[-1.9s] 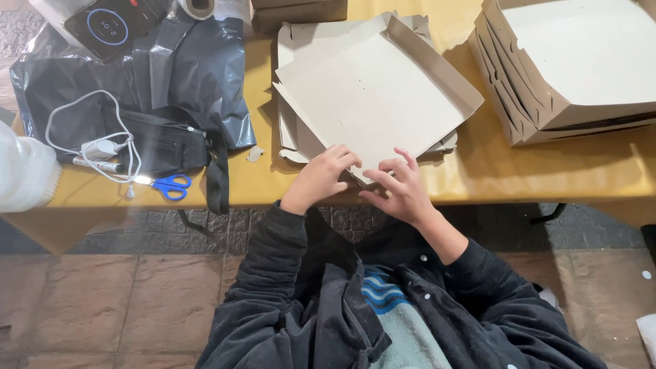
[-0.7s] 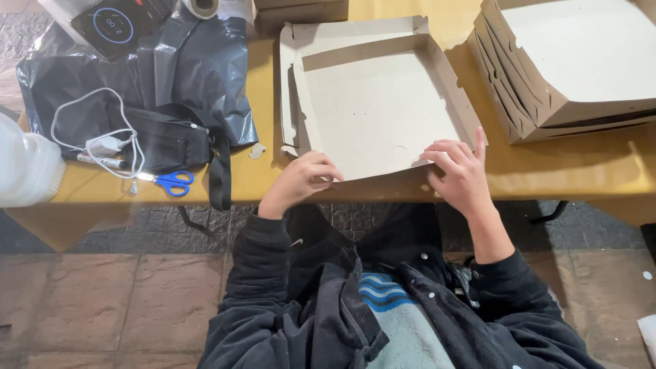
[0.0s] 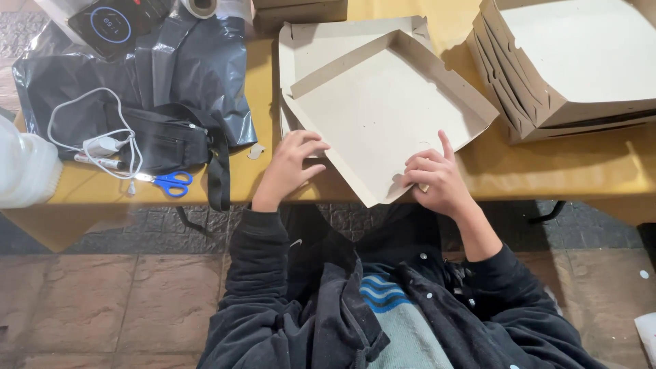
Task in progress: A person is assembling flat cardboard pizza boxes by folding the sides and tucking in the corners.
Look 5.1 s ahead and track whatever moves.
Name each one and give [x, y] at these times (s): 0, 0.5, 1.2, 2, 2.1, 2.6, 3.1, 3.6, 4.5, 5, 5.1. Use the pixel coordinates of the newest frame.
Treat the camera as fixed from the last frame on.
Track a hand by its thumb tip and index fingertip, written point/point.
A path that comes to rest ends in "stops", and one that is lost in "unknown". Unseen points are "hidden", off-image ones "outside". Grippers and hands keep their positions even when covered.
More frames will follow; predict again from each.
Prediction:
cardboard pizza box tray: [387, 115] [392, 121] [380, 118] [383, 120] [384, 121] [390, 114] [393, 106] [394, 101] [447, 44] [582, 34] [594, 39]
left hand: [324, 170]/[328, 150] [290, 137]/[297, 129] [315, 178]/[310, 176] [315, 187]/[319, 177] [323, 189]/[327, 178] [346, 195]/[351, 178] [359, 211]/[365, 170] [365, 193]/[358, 173] [403, 135]/[394, 129] [539, 82]/[535, 71] [548, 83]/[546, 70]
right hand: [413, 181]/[406, 186] [439, 180]/[437, 186] [468, 142]/[466, 125] [411, 165]/[413, 145] [391, 179]/[388, 163] [353, 201]/[344, 193] [356, 189]/[353, 181] [358, 180]/[357, 175] [447, 163]/[450, 153] stops

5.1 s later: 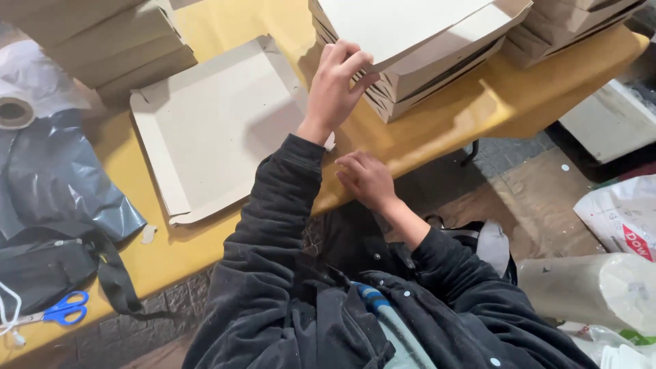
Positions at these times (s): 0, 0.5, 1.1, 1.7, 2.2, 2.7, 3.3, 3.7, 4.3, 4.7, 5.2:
cardboard pizza box tray: [400, 21] [424, 6] [422, 17] [413, 33] stops
left hand: [378, 73]/[370, 64] [394, 63]/[389, 51] [407, 87]/[390, 79] [364, 113]/[362, 88] [283, 193]/[277, 171] [278, 187]/[273, 177] [276, 182]/[273, 173] [277, 167]/[272, 168] [301, 165]/[297, 164] [322, 155]/[319, 156] [316, 156]/[317, 157]
right hand: [337, 171]/[338, 163] [340, 169]/[342, 166] [342, 168]/[343, 166] [338, 166]/[337, 155] [344, 146]/[336, 138] [341, 141]/[330, 138] [339, 143]/[328, 135] [343, 140]/[334, 125] [343, 140]/[331, 127] [345, 138]/[337, 124] [335, 142]/[333, 129]

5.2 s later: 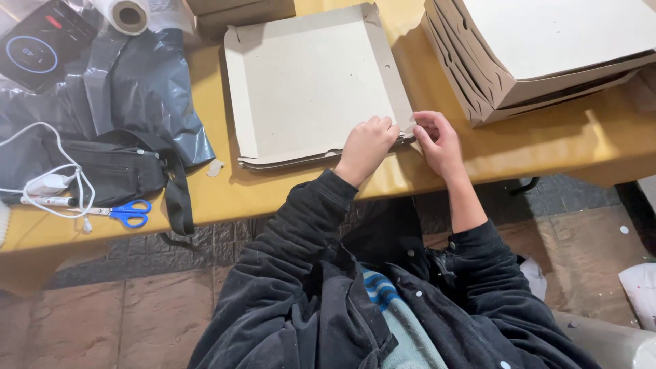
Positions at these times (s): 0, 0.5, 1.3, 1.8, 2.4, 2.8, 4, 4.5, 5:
cardboard pizza box tray: [316, 84] [317, 81] [312, 82] [313, 82] [313, 86] [310, 93] [322, 93] [324, 90] [331, 100]
left hand: [388, 135]/[389, 136] [382, 127]/[383, 126] [385, 129]/[388, 116] [374, 137]/[379, 121] [261, 159]/[258, 156] [269, 173]/[267, 168] [345, 184]/[346, 154] [343, 186]/[340, 158] [306, 167]/[305, 154]
right hand: [414, 126]/[415, 113] [421, 124]/[414, 115] [398, 121]/[401, 118] [403, 121]/[402, 118] [394, 131]/[397, 125] [407, 130]/[408, 123] [342, 186]/[335, 179] [334, 174]/[332, 171] [353, 186]/[353, 170]

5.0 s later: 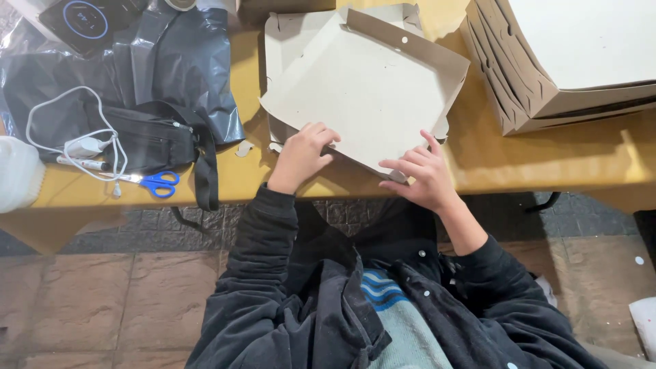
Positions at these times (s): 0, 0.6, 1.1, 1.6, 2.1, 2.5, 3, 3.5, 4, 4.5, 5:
cardboard pizza box tray: [367, 92] [377, 101] [378, 95] [381, 85] [382, 85] [383, 85] [379, 99] [376, 97] [386, 90] [388, 87] [391, 85]
left hand: [333, 157]/[334, 144] [317, 173]/[319, 171] [363, 190]/[360, 180] [373, 185]/[378, 144] [372, 186]/[380, 152] [364, 177]/[370, 151] [321, 155]/[319, 148] [326, 181]/[329, 175] [364, 187]/[365, 170] [370, 185]/[367, 163] [371, 180]/[373, 163]
right hand: [379, 180]/[382, 163] [446, 162]/[439, 157] [410, 151]/[403, 146] [370, 177]/[365, 174] [365, 170]/[366, 165] [365, 174]/[369, 162] [411, 177]/[409, 172] [449, 151]/[443, 145] [377, 174]/[370, 169] [367, 181]/[361, 175] [362, 170]/[363, 164]

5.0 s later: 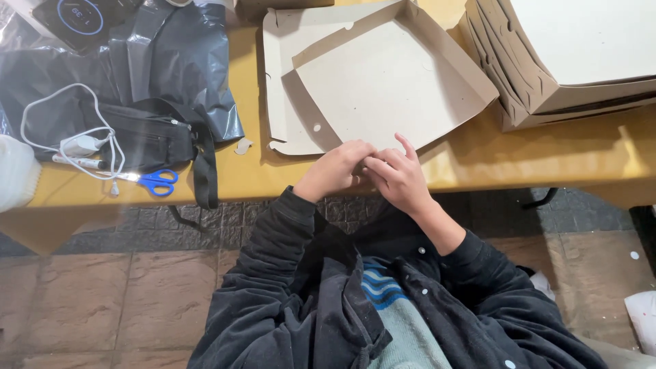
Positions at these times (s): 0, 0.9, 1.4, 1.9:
cardboard pizza box tray: [392, 82] [390, 39] [556, 9] [629, 11]
left hand: [372, 178]/[373, 161] [374, 141]/[368, 133] [496, 96]/[497, 87] [564, 79]/[567, 65]
right hand: [363, 167]/[364, 161] [414, 156]/[418, 141] [409, 153]/[414, 139] [418, 153]/[429, 134]

